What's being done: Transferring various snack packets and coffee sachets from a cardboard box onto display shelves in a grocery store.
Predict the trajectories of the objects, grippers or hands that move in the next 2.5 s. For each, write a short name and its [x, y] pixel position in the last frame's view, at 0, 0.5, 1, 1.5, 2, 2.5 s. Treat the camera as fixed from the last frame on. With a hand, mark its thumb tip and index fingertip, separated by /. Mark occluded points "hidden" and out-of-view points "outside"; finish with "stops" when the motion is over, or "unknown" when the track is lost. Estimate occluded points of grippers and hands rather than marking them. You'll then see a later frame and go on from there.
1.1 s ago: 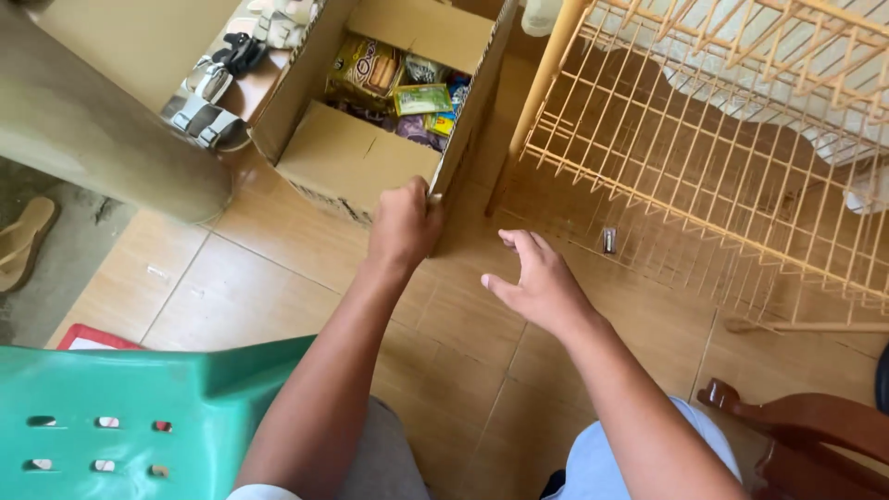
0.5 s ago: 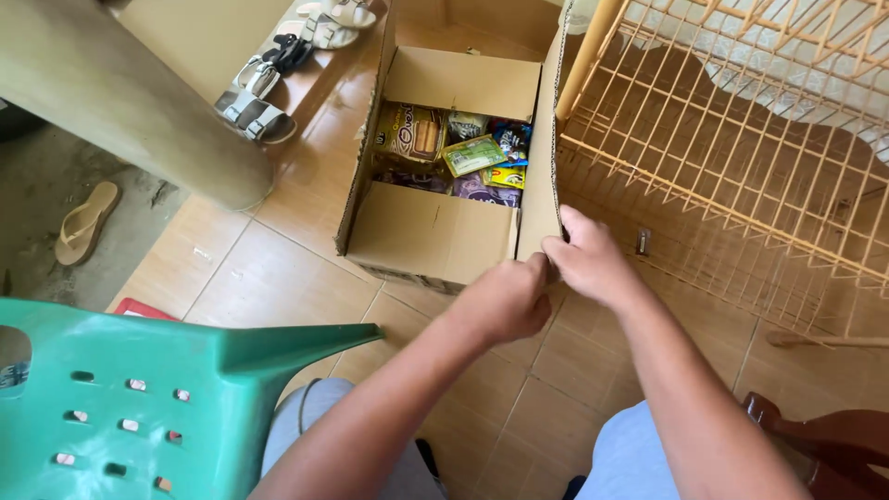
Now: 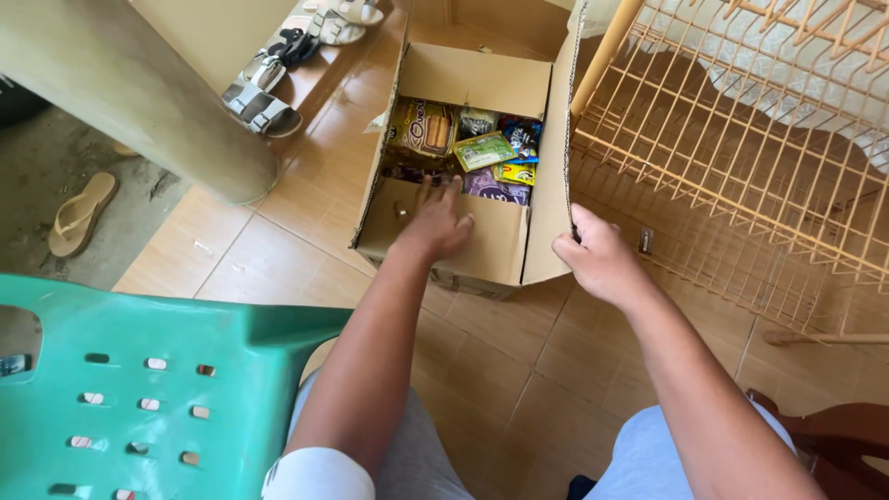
open cardboard box: [465, 160] [457, 184] [428, 177] stops
orange and green O-Puff packet: hidden [465, 252] [444, 236] [442, 239] [429, 166] [506, 178]
left hand: [471, 215]/[456, 176] [442, 314]/[429, 276] [444, 257]/[429, 226] [444, 238]/[434, 232] [363, 157]/[362, 168] [393, 150]/[428, 130]
right hand: [560, 238]/[552, 223] [551, 235]/[560, 201] [453, 283]/[454, 248] [460, 269]/[460, 223] [457, 255]/[472, 231] [540, 229]/[539, 146]

